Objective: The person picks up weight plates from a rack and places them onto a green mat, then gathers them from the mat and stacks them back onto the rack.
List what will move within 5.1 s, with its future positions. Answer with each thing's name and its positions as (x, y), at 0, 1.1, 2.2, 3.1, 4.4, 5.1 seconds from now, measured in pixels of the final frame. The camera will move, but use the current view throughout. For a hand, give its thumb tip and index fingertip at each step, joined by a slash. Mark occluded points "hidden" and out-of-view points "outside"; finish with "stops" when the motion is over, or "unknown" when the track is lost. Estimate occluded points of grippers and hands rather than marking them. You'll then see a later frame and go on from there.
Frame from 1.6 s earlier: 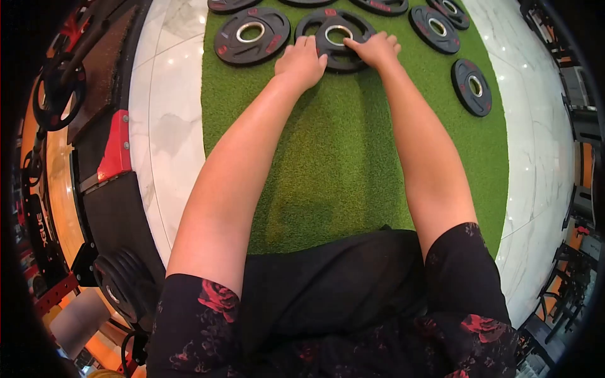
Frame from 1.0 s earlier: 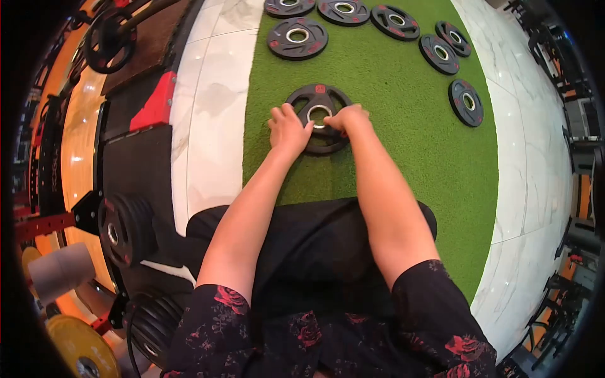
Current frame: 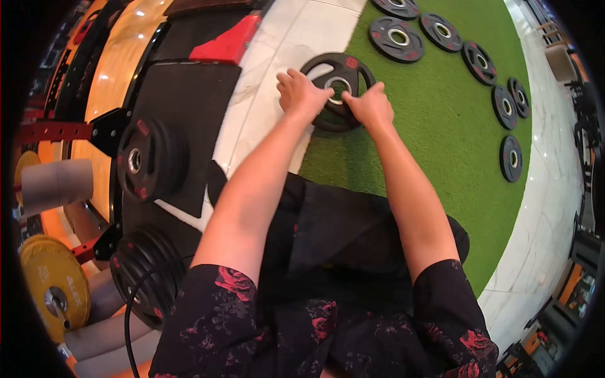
black weight plate with grip holes: (337, 91) (206, 93) (202, 94) (202, 94) (202, 94) hidden
small black weight plate: (396, 39) (396, 39) (395, 44) (365, 120) (263, 74) (208, 91)
left hand: (327, 91)/(289, 77) (197, 96)/(186, 93) (390, 52)/(387, 35) (359, 126)/(342, 95) (254, 74)/(227, 58) (201, 92)/(182, 87)
right hand: (343, 96)/(376, 92) (209, 93)/(236, 66) (398, 48)/(406, 42) (374, 129)/(395, 108) (265, 76)/(302, 53) (208, 91)/(238, 78)

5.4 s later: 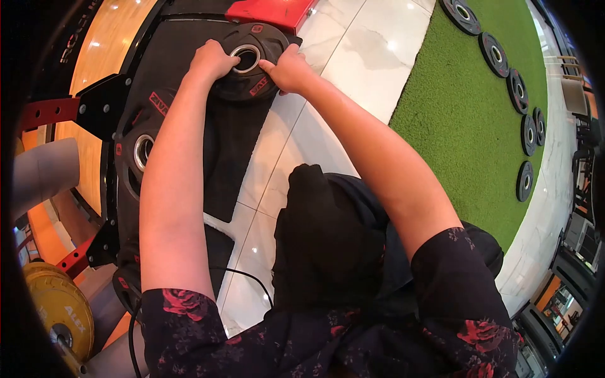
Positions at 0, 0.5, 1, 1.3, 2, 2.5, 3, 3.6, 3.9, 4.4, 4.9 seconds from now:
small black weight plate: (246, 60) (237, 57) (239, 58) (224, 52) stops
small black weight plate: (525, 180) (525, 180) (525, 180) (525, 180) (525, 180) (525, 180) (525, 181) (485, 179) (444, 157) (448, 149) (459, 142)
left hand: (236, 61)/(214, 52) (228, 58)/(206, 54) (228, 56)/(202, 53) (214, 53)/(192, 47) (390, 43)/(369, 15) (521, 177)/(520, 155) (523, 182)/(524, 158) (485, 177)/(484, 152) (441, 155)/(431, 123) (445, 144)/(434, 116) (455, 138)/(434, 111)
right hand: (255, 63)/(296, 54) (248, 62)/(272, 50) (265, 64)/(286, 90) (250, 61)/(265, 85) (441, 120)/(440, 118) (519, 196)/(522, 197) (524, 182)/(528, 194) (484, 184)/(489, 189) (451, 170)/(461, 172) (452, 159)/(466, 160) (475, 151)/(474, 148)

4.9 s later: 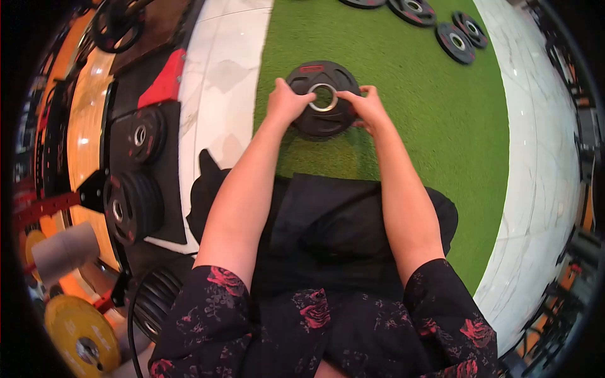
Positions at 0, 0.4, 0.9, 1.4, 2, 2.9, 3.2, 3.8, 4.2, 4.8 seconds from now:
small black weight plate: (322, 97) (249, 68) (131, 131) (138, 133) (137, 133) (137, 133) (137, 133) (137, 133) (137, 133) hidden
small black weight plate: outside outside outside outside outside (306, 14) (307, 25) (314, 75) (231, 68) (134, 132)
left hand: (314, 97)/(284, 88) (236, 68)/(222, 69) (127, 132)/(120, 138) (134, 136)/(125, 142) (163, 78)/(155, 76) (297, 5)/outside (293, 45)/(298, 32) (307, 75)/(276, 63) (218, 69)/(190, 62) (128, 138)/(114, 145)
right hand: (336, 94)/(358, 91) (266, 72)/(290, 64) (137, 128)/(153, 117) (149, 127)/(155, 109) (173, 81)/(190, 66) (298, 6)/outside (300, 47)/(304, 27) (318, 74)/(345, 60) (233, 69)/(263, 43) (132, 133)/(141, 101)

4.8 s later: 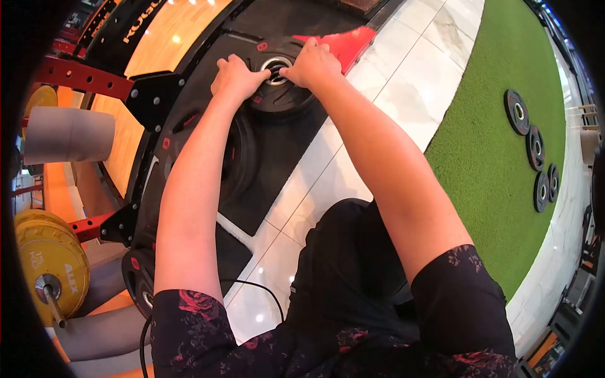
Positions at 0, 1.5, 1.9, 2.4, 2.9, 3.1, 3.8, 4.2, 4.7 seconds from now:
small black weight plate: (517, 112) (519, 127) (522, 138) (490, 197) (476, 200) (472, 184) (278, 65) (285, 68) (281, 71)
left hand: (268, 75)/(234, 65) (508, 119)/(517, 105) (504, 138)/(510, 126) (476, 201)/(480, 189) (470, 197)/(461, 170) (468, 177)/(456, 148) (269, 69)/(232, 60) (289, 65)/(259, 49) (510, 125)/(504, 101)
right hand: (281, 75)/(316, 49) (511, 127)/(523, 118) (501, 145)/(515, 133) (471, 206)/(481, 193) (472, 201)/(492, 198) (471, 185)/(491, 181) (286, 66)/(318, 42) (331, 59)/(361, 53) (523, 145)/(532, 149)

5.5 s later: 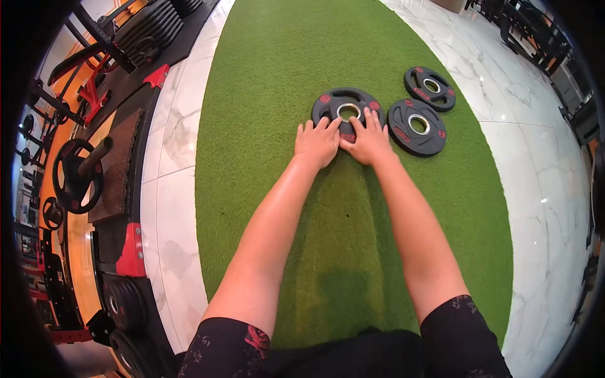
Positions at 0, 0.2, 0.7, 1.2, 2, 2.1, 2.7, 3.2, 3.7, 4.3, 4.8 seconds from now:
black weight plate with grip holes: (348, 113) (336, 159) (273, 293) (275, 290) stops
left hand: (336, 134)/(337, 117) (327, 187)/(328, 168) (270, 312)/(266, 297) (268, 295)/(231, 275) stops
right hand: (338, 143)/(353, 118) (330, 195)/(341, 162) (283, 309)/(287, 279) (281, 291)/(308, 258) stops

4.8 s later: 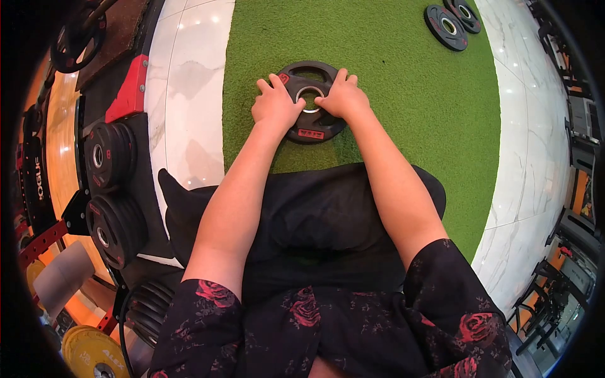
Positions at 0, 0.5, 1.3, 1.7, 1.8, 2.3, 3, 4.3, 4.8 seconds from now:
black weight plate with grip holes: (310, 100) (310, 101) (298, 94) (144, 118) (104, 140) (77, 177) (75, 181) (245, 50) (245, 50)
small black weight plate: (446, 27) (446, 27) (446, 27) (446, 27) (446, 27) (446, 27) (446, 27) (446, 42) (436, 46)
left hand: (301, 103)/(269, 77) (301, 101)/(269, 77) (292, 93)/(257, 71) (171, 92)/(140, 87) (132, 108)/(108, 107) (90, 159)/(80, 163) (86, 134)/(72, 138) (449, 35)/(447, 20) (441, 33)/(433, 26)
right hand: (317, 102)/(346, 73) (317, 102)/(346, 74) (308, 94)/(339, 65) (183, 85)/(211, 39) (142, 101)/(161, 53) (94, 154)/(97, 118) (111, 118)/(125, 82) (450, 31)/(469, 41) (441, 36)/(464, 41)

